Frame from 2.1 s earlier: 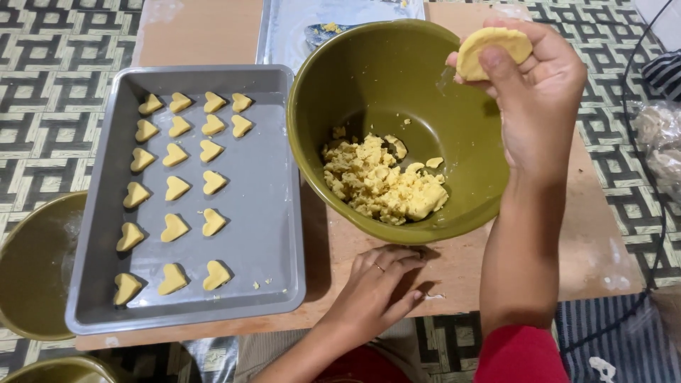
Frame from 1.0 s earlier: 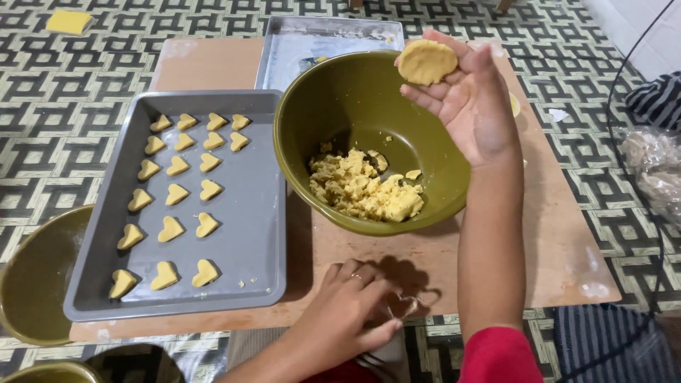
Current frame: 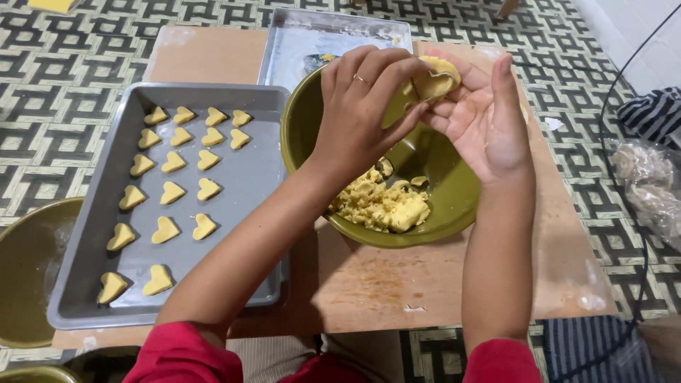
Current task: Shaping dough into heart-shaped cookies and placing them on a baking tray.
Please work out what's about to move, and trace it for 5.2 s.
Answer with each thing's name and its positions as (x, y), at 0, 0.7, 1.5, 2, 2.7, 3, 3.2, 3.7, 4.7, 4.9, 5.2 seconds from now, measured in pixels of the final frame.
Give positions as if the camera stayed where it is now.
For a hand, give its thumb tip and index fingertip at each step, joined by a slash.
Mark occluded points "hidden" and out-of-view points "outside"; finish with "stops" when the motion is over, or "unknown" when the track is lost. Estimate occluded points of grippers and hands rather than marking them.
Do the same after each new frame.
yellow dough piece shaped into a heart: (434, 78) (428, 84) (424, 92) (427, 102) (416, 96) (417, 97) (416, 98) (420, 102) (437, 123) stops
metal heart-shaped cookie cutter: (432, 84) (429, 88) (424, 96) (429, 105) (417, 95) (418, 96) (416, 97) (422, 101) (438, 123) stops
left hand: (422, 101)/(419, 68) (424, 94)/(419, 70) (414, 107)/(404, 81) (418, 109)/(411, 89) (407, 105)/(393, 82) (409, 107)/(392, 84) (408, 109)/(392, 89) (413, 111)/(398, 94) (427, 132)/(422, 103) (426, 132)/(420, 109) (423, 133)/(418, 110)
right hand: (508, 61)/(429, 56) (498, 69)/(423, 65) (455, 81)/(425, 67) (443, 83)/(434, 75) (433, 91)/(432, 74) (424, 106)/(432, 82) (424, 110)/(432, 85) (444, 90)/(440, 77) (442, 97)/(423, 92) stops

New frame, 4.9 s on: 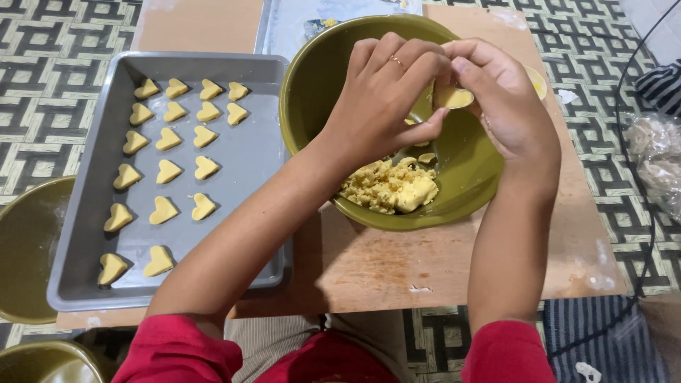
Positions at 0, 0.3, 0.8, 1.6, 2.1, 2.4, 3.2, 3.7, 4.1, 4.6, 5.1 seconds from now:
yellow dough piece shaped into a heart: (451, 95) (449, 96) (449, 96) (433, 71) (432, 71) (437, 72) (453, 81) hidden hidden hidden hidden
metal heart-shaped cookie cutter: (452, 94) (450, 95) (450, 95) (434, 70) (432, 71) (434, 73) (448, 87) hidden hidden hidden (446, 94)
left hand: (440, 104)/(434, 77) (436, 105)/(432, 79) (436, 104)/(433, 77) (433, 80)/(427, 46) (444, 79)/(429, 45) (430, 67)/(430, 47) (426, 66)/(440, 57) (429, 63)/(446, 51) (438, 64)/(456, 47) (441, 61)/(460, 43) (437, 73)/(446, 57)
right hand: (457, 62)/(440, 55) (454, 63)/(439, 55) (452, 60)/(441, 52) (440, 70)/(438, 48) (440, 73)/(442, 52) (434, 76)/(438, 50) (435, 91)/(437, 64) (436, 85)/(439, 61) (438, 86)/(441, 62) (434, 80)/(437, 64) (458, 74)/(430, 49)

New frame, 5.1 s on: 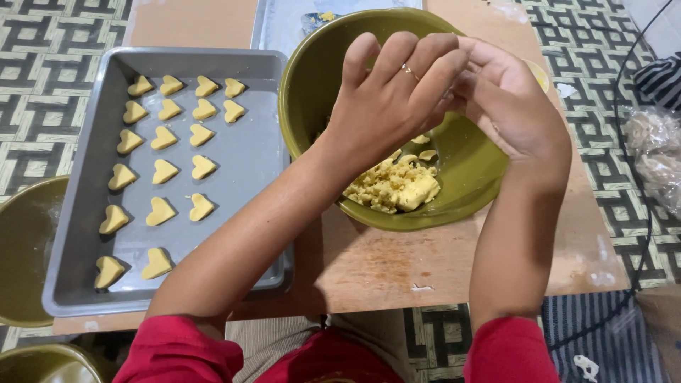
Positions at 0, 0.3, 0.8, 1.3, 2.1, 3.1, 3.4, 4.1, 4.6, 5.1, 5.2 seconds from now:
yellow dough piece shaped into a heart: hidden (453, 66) (460, 68) (377, 184) (229, 161) (222, 150) (229, 139) (224, 141) (232, 138) stops
metal heart-shaped cookie cutter: (449, 94) (446, 66) (503, 148) (381, 281) hidden hidden hidden hidden (375, 256) stops
left hand: (441, 72)/(450, 55) (445, 75)/(440, 33) (509, 137)/(512, 119) (377, 302)/(384, 269) (368, 272)/(358, 271) (373, 276)/(366, 267) (372, 274)/(365, 267) (366, 273)/(357, 278) (364, 270)/(364, 233) (376, 271)/(344, 212) (375, 272)/(345, 212)
right hand: (462, 73)/(431, 46) (485, 40)/(448, 31) (460, 83)/(450, 43) (384, 198)/(370, 147) (259, 139)/(215, 127) (209, 141)/(198, 129) (214, 132)/(206, 121) (198, 142)/(195, 131) (311, 187)/(294, 159) (339, 148)/(361, 128) (346, 151)/(359, 131)

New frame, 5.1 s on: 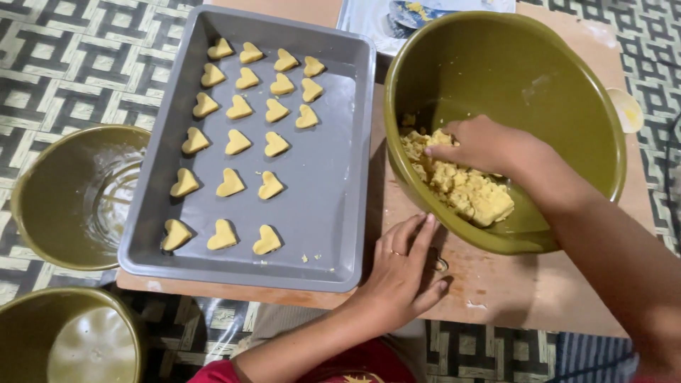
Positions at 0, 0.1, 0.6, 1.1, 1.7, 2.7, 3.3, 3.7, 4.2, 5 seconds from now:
left hand: (447, 281)/(428, 218) (445, 282)/(430, 218) (440, 287)/(432, 224) (440, 287)/(431, 222) (441, 287)/(431, 222) (428, 288)/(417, 278) (423, 284)/(430, 275) (427, 282)/(432, 274) (428, 284)/(430, 276) (430, 290)/(426, 282)
right hand: (426, 149)/(444, 132) (428, 153)/(439, 134) (435, 158)/(435, 143) (438, 152)/(438, 144) (439, 142)/(436, 145) (283, 122)/(274, 109) (334, 81)/(311, 65) (343, 90)/(311, 82) (339, 83)/(306, 73) (324, 84)/(284, 78)

